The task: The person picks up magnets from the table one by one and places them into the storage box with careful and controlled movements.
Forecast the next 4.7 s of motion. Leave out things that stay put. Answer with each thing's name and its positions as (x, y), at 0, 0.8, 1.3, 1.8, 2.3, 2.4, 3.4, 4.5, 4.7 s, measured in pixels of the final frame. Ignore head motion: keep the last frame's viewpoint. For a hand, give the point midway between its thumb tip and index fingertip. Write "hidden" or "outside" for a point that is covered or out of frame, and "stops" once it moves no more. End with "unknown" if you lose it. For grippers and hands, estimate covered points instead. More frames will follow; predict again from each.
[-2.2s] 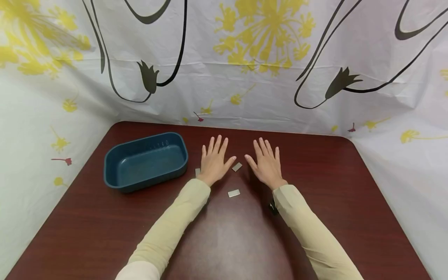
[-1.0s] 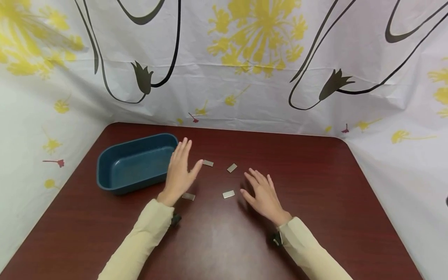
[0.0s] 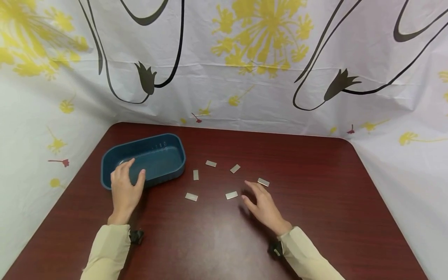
left hand: (142, 165) (117, 178) (110, 179) stops
right hand: (248, 189) (243, 187) (242, 186) (240, 186) (241, 182) (242, 181) (237, 194) stops

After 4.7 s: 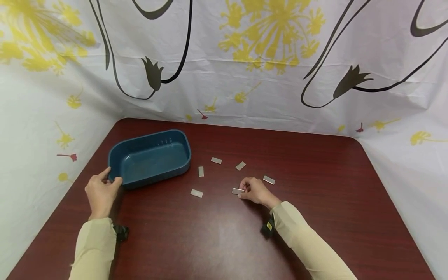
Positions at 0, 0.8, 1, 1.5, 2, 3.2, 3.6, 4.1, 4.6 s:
small rectangular silver magnet: (238, 191) (238, 192) (238, 191) (239, 191) (239, 187) (214, 162) (206, 159) (198, 159) (181, 159)
right hand: (244, 194) (243, 195) (244, 195) (244, 195) (244, 191) (220, 166) (212, 163) (202, 163) (186, 163)

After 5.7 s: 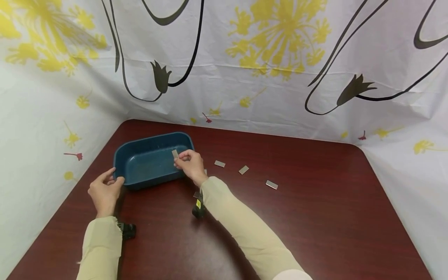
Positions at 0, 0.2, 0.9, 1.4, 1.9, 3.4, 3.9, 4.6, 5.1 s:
small rectangular silver magnet: (176, 155) (174, 154) (173, 152) (173, 153) (169, 153) (171, 170) stops
right hand: (180, 159) (179, 158) (177, 156) (177, 159) (174, 158) (175, 159) (174, 159) (176, 163) (190, 159)

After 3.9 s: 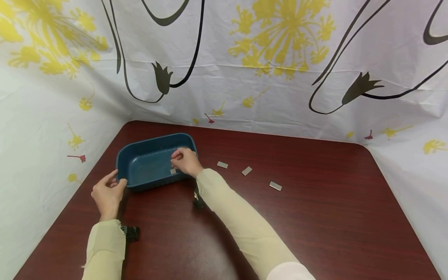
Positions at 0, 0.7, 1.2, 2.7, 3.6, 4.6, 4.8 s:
right hand: (176, 160) (178, 164) (192, 161) (211, 195) (208, 199) stops

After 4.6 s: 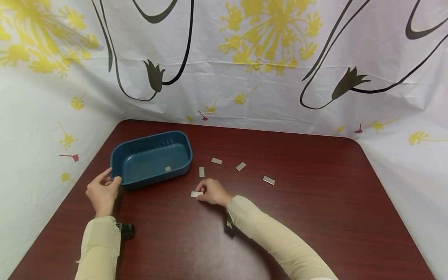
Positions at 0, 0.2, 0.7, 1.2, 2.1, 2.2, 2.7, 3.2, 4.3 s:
small rectangular silver magnet: (197, 194) (197, 194) (197, 195) (197, 196) (198, 193) (198, 193) (199, 185) (194, 178) (186, 163)
right hand: (201, 196) (201, 196) (201, 196) (201, 197) (203, 195) (203, 195) (204, 189) (200, 180) (191, 166)

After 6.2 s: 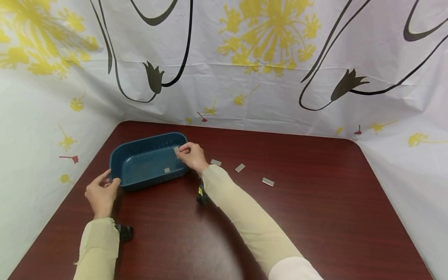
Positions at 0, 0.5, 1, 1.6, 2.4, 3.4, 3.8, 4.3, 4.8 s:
small rectangular silver magnet: (177, 152) (172, 153) (172, 153) (169, 153) (167, 155) hidden hidden hidden hidden
right hand: (182, 153) (177, 154) (178, 153) (173, 154) (172, 157) (175, 154) (173, 152) (181, 147) (191, 151)

